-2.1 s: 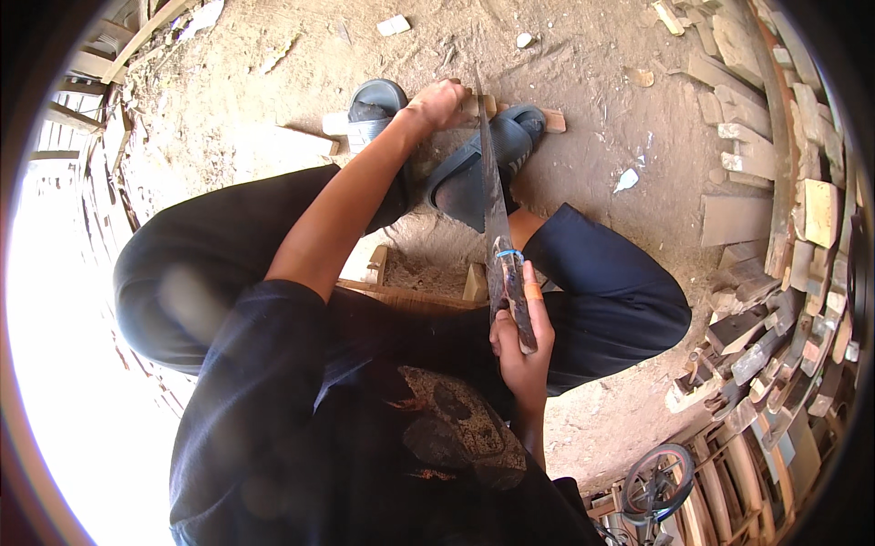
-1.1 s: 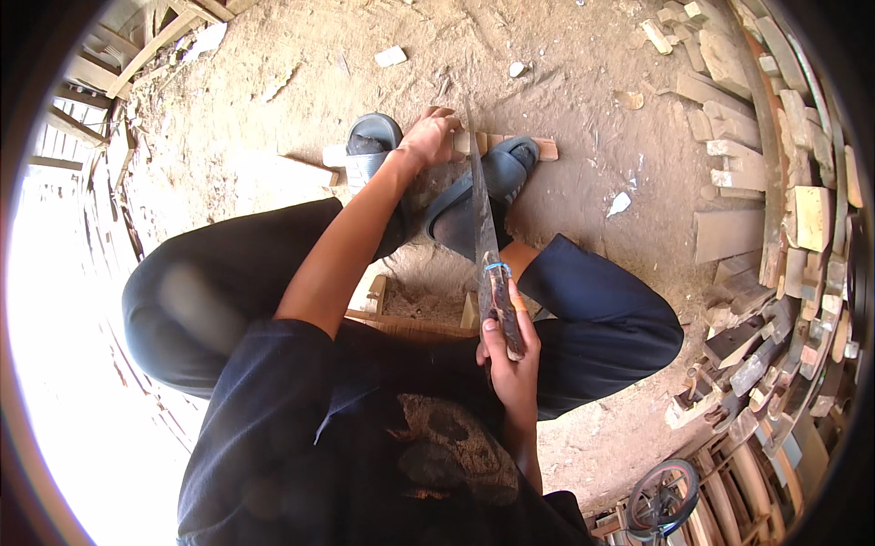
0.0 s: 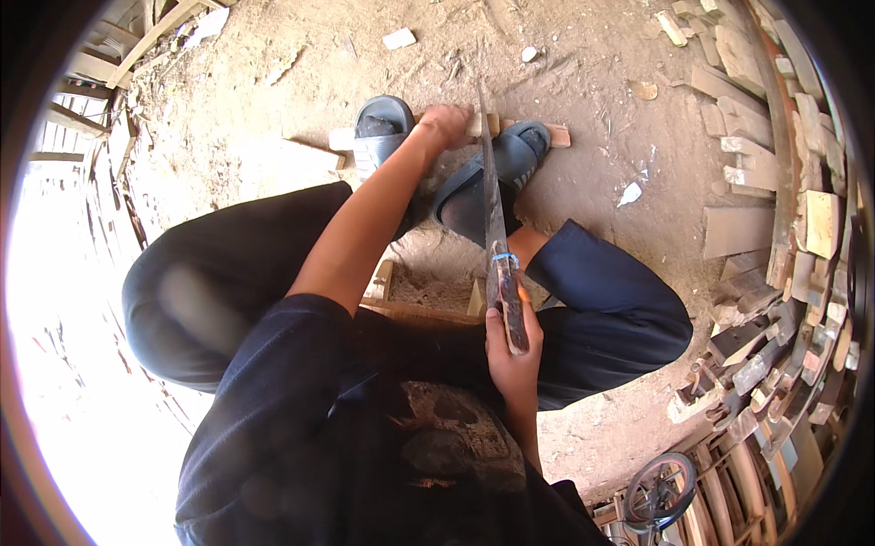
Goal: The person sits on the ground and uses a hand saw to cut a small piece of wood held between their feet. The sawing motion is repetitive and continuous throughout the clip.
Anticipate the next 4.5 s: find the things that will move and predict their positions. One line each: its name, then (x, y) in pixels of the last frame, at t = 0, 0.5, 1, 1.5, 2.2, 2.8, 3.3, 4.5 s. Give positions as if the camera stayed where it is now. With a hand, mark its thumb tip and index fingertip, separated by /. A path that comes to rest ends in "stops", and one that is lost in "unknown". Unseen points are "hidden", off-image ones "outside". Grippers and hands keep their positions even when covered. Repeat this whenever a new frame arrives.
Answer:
hand saw with blue band: (496, 229) (498, 280) (498, 282) (500, 232) (500, 244) (504, 277) (503, 255) (506, 284)
left hand: (477, 145)/(463, 117) (473, 140)/(462, 116) (467, 134)/(463, 114) (462, 134)/(460, 115) (464, 134)/(461, 113) (471, 136)/(459, 112) stops
right hand: (492, 322)/(510, 288) (495, 366)/(519, 325) (492, 362)/(516, 321) (493, 332)/(514, 293) (493, 336)/(510, 303) (495, 349)/(520, 310) (496, 340)/(522, 297) (497, 353)/(534, 306)

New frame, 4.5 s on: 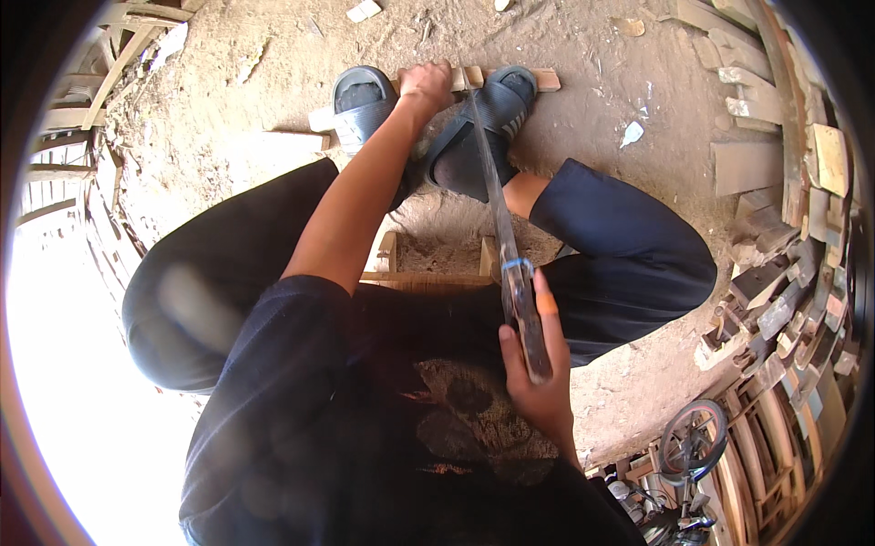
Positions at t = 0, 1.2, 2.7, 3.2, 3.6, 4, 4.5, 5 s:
hand saw with blue band: (507, 239) (488, 223) (503, 234) (501, 219) (494, 202) (496, 186) (503, 250) (498, 199)
right hand: (506, 314)/(540, 259) (483, 324)/(522, 246) (510, 330)/(531, 270) (506, 309)/(527, 252) (500, 296)/(517, 241) (494, 291)/(516, 233) (513, 339)/(528, 277) (510, 295)/(516, 240)

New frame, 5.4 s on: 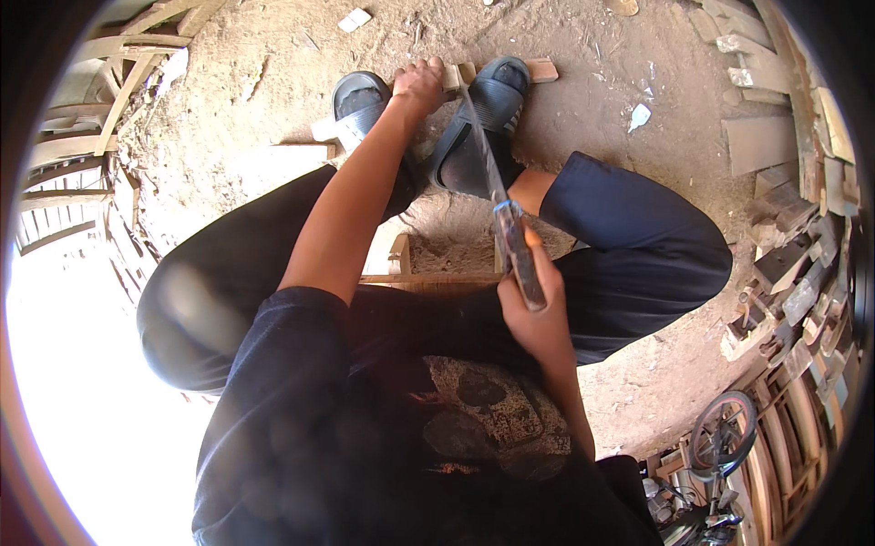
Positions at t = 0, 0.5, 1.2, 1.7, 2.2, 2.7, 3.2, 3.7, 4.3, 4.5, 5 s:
hand saw with blue band: (498, 188) (500, 229) (489, 172) (494, 191) (474, 127) (483, 147) (496, 214) (504, 253) (502, 258) (500, 191) (514, 232)
small wooden block: (451, 76) (449, 76) (440, 75) (430, 80) (435, 71) (432, 77) (438, 77) (445, 73) (444, 74) (444, 74) (452, 76)
left hand: (449, 92)/(432, 67) (452, 94)/(426, 65) (447, 98)/(422, 68) (438, 97)/(415, 71) (437, 93)/(417, 67) (437, 89)/(415, 68) (438, 94)/(421, 71) (443, 96)/(424, 68) (436, 92)/(423, 67) (432, 87)/(424, 70) (435, 85)/(431, 67)
right hand: (519, 292)/(528, 230) (517, 319)/(522, 262) (498, 256)/(513, 203) (494, 254)/(515, 202) (469, 197)/(484, 156) (483, 218)/(500, 167) (498, 299)/(520, 239) (513, 341)/(527, 280) (514, 342)/(518, 284) (515, 296)/(520, 243) (531, 320)/(543, 260)

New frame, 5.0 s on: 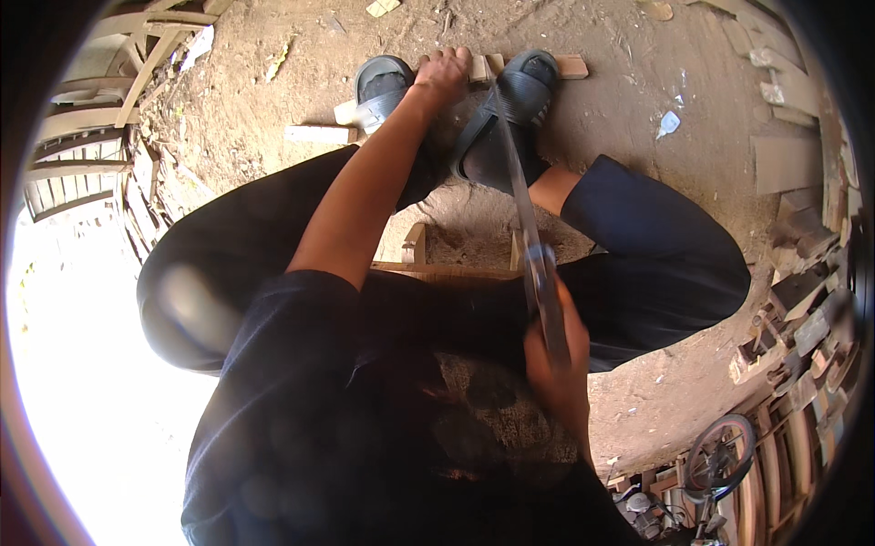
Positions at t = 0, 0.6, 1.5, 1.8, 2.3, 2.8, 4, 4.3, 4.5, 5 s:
hand saw with blue band: (530, 229) (520, 174) (508, 202) (524, 227) (527, 212) (526, 251) (528, 208) (522, 225) (514, 191) (522, 231)
left hand: (461, 74)/(457, 56) (471, 81)/(467, 54) (466, 80)/(465, 74) (464, 78)/(463, 73) (477, 73)/(461, 58) (474, 86)/(460, 67) (476, 77)/(467, 64) (473, 69)/(462, 61) stops
right hand: (540, 321)/(557, 261) (533, 278)/(536, 232) (513, 302)/(533, 243) (527, 318)/(544, 265) (531, 315)/(551, 256) (525, 350)/(547, 291) (541, 308)/(554, 246) (526, 315)/(545, 257) (522, 299)/(527, 246) (527, 316)/(537, 260)

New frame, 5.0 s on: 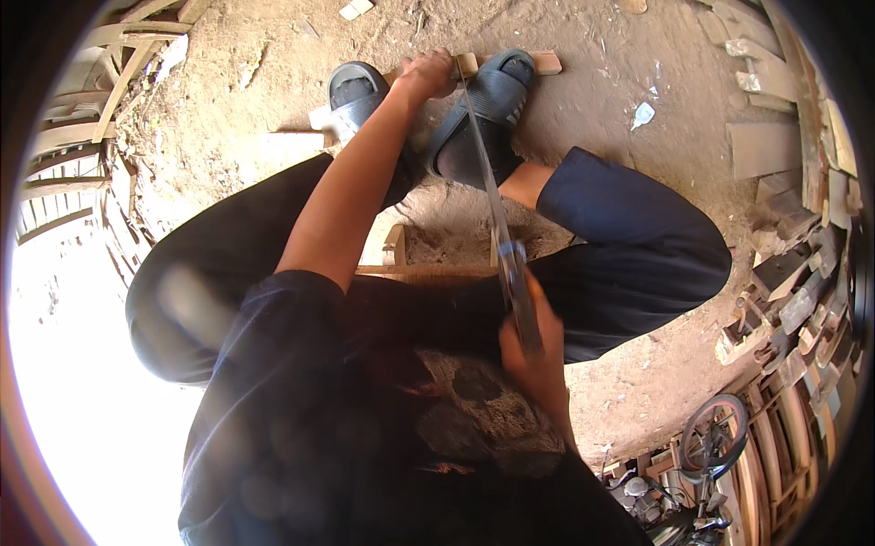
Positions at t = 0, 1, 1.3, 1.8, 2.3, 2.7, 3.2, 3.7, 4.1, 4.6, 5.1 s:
hand saw with blue band: (502, 229) (483, 184) (494, 176) (501, 235) (485, 225) (496, 201) (503, 189) (493, 202) (501, 205) (499, 223) (494, 197)
right hand: (511, 313)/(519, 257) (481, 291)/(505, 231) (495, 279)/(515, 221) (498, 333)/(520, 274) (488, 328)/(515, 259) (508, 295)/(519, 235) (508, 280)/(523, 226) (508, 299)/(510, 245) (515, 310)/(518, 256) (510, 314)/(517, 264) (505, 284)/(511, 233)

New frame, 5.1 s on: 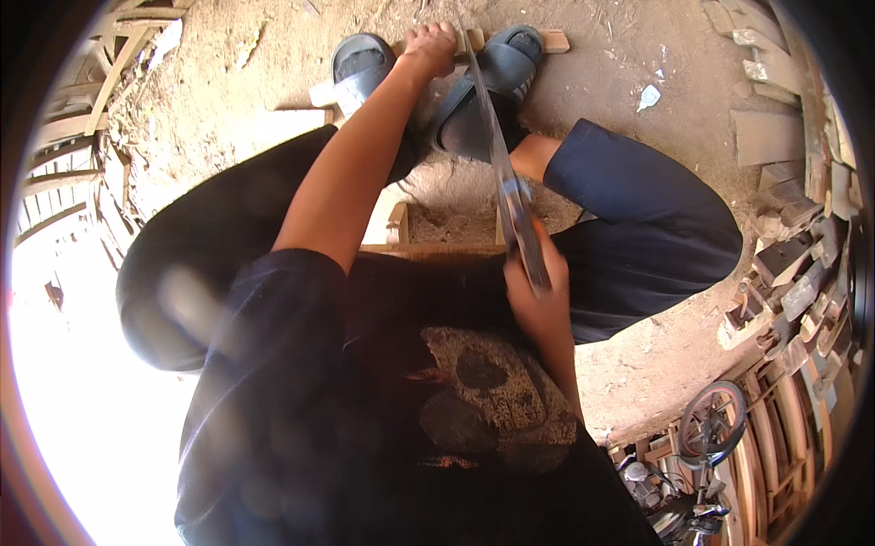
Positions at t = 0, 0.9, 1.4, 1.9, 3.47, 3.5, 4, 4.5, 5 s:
hand saw with blue band: (503, 171) (597, 79) (579, 77) (560, 76) (484, 110) (485, 109) (482, 101) (488, 124) (497, 171)
small wooden block: (461, 42) (446, 25) (447, 40) (448, 46) (456, 53) stops
left hand: (442, 57)/(440, 32) (440, 39)/(436, 24) (441, 49)/(427, 31) (444, 60)/(432, 37) (451, 66)/(441, 41) (451, 65)/(441, 41) (443, 62)/(436, 35) (447, 62)/(437, 36) (453, 65)/(435, 38)
right hand: (516, 261)/(521, 207) (608, 167)/(608, 131) (592, 161)/(593, 128) (583, 167)/(579, 126) (507, 196)/(509, 153) (507, 196)/(509, 153) (506, 191)/(509, 145) (508, 213)/(507, 182) (518, 261)/(521, 211)

